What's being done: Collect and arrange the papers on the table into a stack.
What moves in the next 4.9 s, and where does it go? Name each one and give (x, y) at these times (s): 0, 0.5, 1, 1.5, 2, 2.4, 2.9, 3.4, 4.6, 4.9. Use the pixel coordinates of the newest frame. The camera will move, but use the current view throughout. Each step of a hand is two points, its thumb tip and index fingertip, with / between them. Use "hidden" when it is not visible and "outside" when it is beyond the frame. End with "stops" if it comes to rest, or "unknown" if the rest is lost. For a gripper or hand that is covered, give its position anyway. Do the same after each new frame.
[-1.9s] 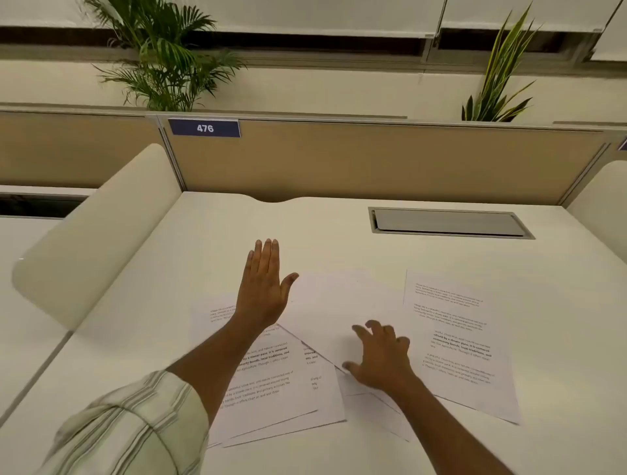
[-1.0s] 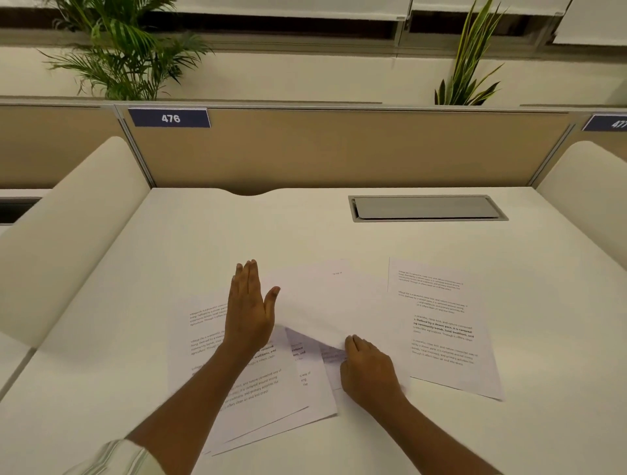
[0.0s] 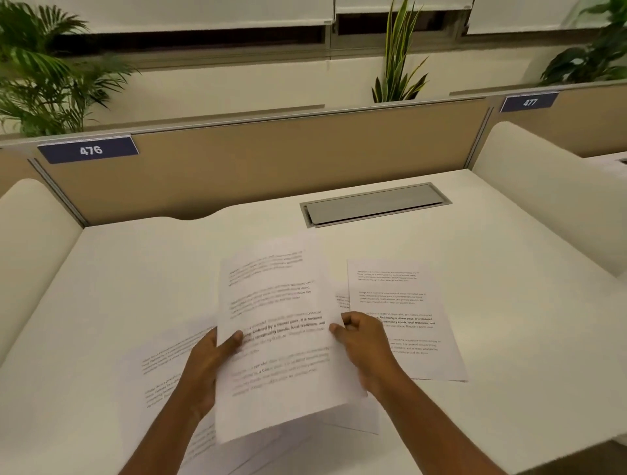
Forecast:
printed paper sheet: (279, 335) (271, 369) (272, 365) (274, 362) hidden hidden hidden hidden hidden hidden
printed paper sheet: (404, 315) (404, 315) (402, 315) (352, 280) (279, 347) hidden hidden hidden hidden hidden
printed paper sheet: (171, 387) (171, 387) (171, 387) (171, 387) (171, 387) (171, 387) (171, 387) (184, 412) (222, 383) hidden
stack of printed papers: hidden hidden hidden hidden hidden (282, 361) (308, 341) (318, 338) (242, 369) (231, 377)
left hand: (242, 336)/(245, 325) (247, 364)/(241, 345) (238, 363)/(228, 342) (248, 354)/(237, 330) (220, 346)/(224, 331) (222, 356)/(229, 342) (173, 397)/(126, 419) (182, 419)/(118, 439) (177, 379)/(178, 370) (173, 391)/(169, 369)
right hand: (331, 325)/(327, 324) (423, 338)/(456, 331) (441, 333)/(451, 328) (404, 303)/(402, 294) (330, 363)/(331, 342) (324, 363)/(327, 351) (349, 352)/(350, 338) (358, 348)/(359, 335) (307, 368)/(305, 340) (296, 363)/(290, 349)

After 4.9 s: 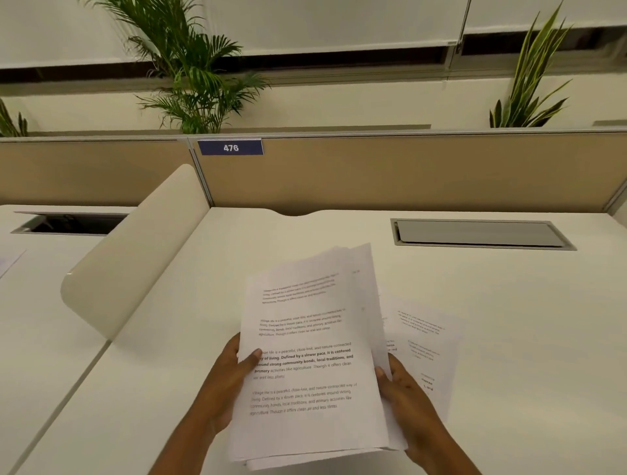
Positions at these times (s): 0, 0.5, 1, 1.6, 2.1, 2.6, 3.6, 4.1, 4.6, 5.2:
printed paper sheet: hidden (324, 311) (324, 311) (296, 372) (351, 297) (290, 345) hidden hidden hidden hidden
printed paper sheet: (370, 341) (370, 341) (370, 341) (370, 341) (370, 341) (370, 341) (370, 341) (360, 347) (402, 290) (328, 364)
stack of printed papers: (310, 357) (251, 354) (159, 346) (137, 347) (169, 346) (272, 367) (212, 363) (218, 360) (249, 357) (325, 366)
left hand: (262, 352)/(261, 333) (202, 363)/(210, 338) (114, 375)/(116, 347) (99, 378)/(99, 353) (133, 365)/(131, 336) (225, 360)/(227, 334) (173, 385)/(170, 359) (183, 381)/(177, 355) (215, 371)/(209, 347) (285, 367)/(285, 339)
right hand: (371, 364)/(367, 350) (312, 349)/(299, 351) (330, 371)/(361, 361) (339, 369)/(342, 365) (402, 313)/(401, 309) (339, 344)/(338, 333) (389, 370)/(424, 359) (395, 367)/(410, 356) (440, 334)/(442, 328) (380, 378)/(393, 371)

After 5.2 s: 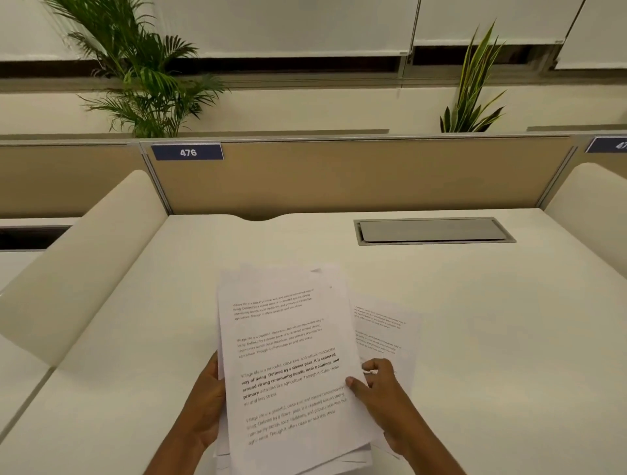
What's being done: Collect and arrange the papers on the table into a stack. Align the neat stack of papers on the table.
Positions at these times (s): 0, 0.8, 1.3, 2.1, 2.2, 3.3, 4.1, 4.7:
printed paper sheet: (382, 338) (356, 348) (343, 353) (338, 326) (334, 325) hidden hidden hidden
stack of printed papers: (292, 370) (399, 362) (431, 361) (404, 347) (400, 343) (318, 301) (309, 304) (315, 304)
left hand: (251, 375)/(251, 347) (307, 338)/(300, 346) (333, 376)/(315, 352) (330, 335)/(334, 324) (329, 334)/(331, 317) (267, 322)/(267, 301) (272, 309)/(268, 295) (278, 307)/(276, 291)
right hand: (346, 376)/(359, 368) (439, 386)/(439, 372) (471, 382)/(468, 365) (450, 371)/(445, 356) (446, 366)/(440, 352) (356, 322)/(357, 306) (351, 312)/(355, 299) (344, 301)/(352, 283)

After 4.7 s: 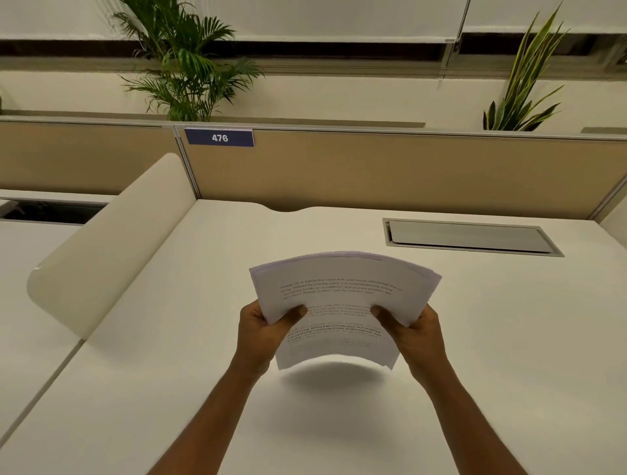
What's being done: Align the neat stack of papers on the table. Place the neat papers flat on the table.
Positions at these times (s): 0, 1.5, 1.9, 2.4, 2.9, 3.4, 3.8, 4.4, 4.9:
stack of printed papers: (341, 309) (343, 312) (337, 312) (300, 306) (329, 376) (333, 354) (335, 300) (328, 312) (328, 309)
left hand: (302, 309)/(302, 293) (309, 325)/(306, 308) (310, 338)/(307, 324) (315, 334)/(306, 321) (249, 359)/(252, 368) (268, 344)/(272, 342) (262, 321)/(267, 322) (257, 331)/(260, 318) (257, 329)/(259, 314)
right hand: (372, 309)/(383, 291) (361, 335)/(366, 322) (359, 342)/(363, 328) (364, 338)/(353, 331) (385, 385)/(381, 386) (392, 355)/(391, 344) (398, 324)/(398, 312) (385, 333)/(385, 317) (387, 334)/(388, 318)

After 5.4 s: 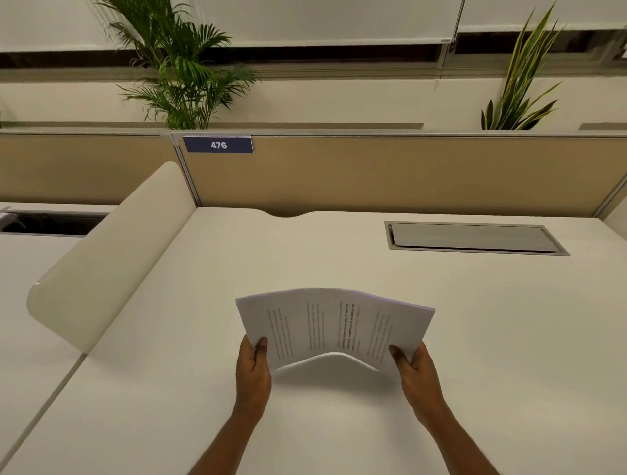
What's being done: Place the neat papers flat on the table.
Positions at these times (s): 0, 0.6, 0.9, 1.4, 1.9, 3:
stack of printed papers: (333, 323) (324, 336) (309, 345) (328, 325) (352, 265) (350, 239)
left hand: (260, 340)/(264, 324) (251, 299)/(262, 297) (253, 280)/(262, 287) (265, 258)/(252, 247) (301, 287)/(311, 292) (314, 260)/(317, 260)
right hand: (393, 349)/(395, 330) (419, 330)/(406, 319) (400, 368)/(381, 367) (395, 381)/(380, 374) (404, 320)/(393, 309) (387, 266)/(386, 267)

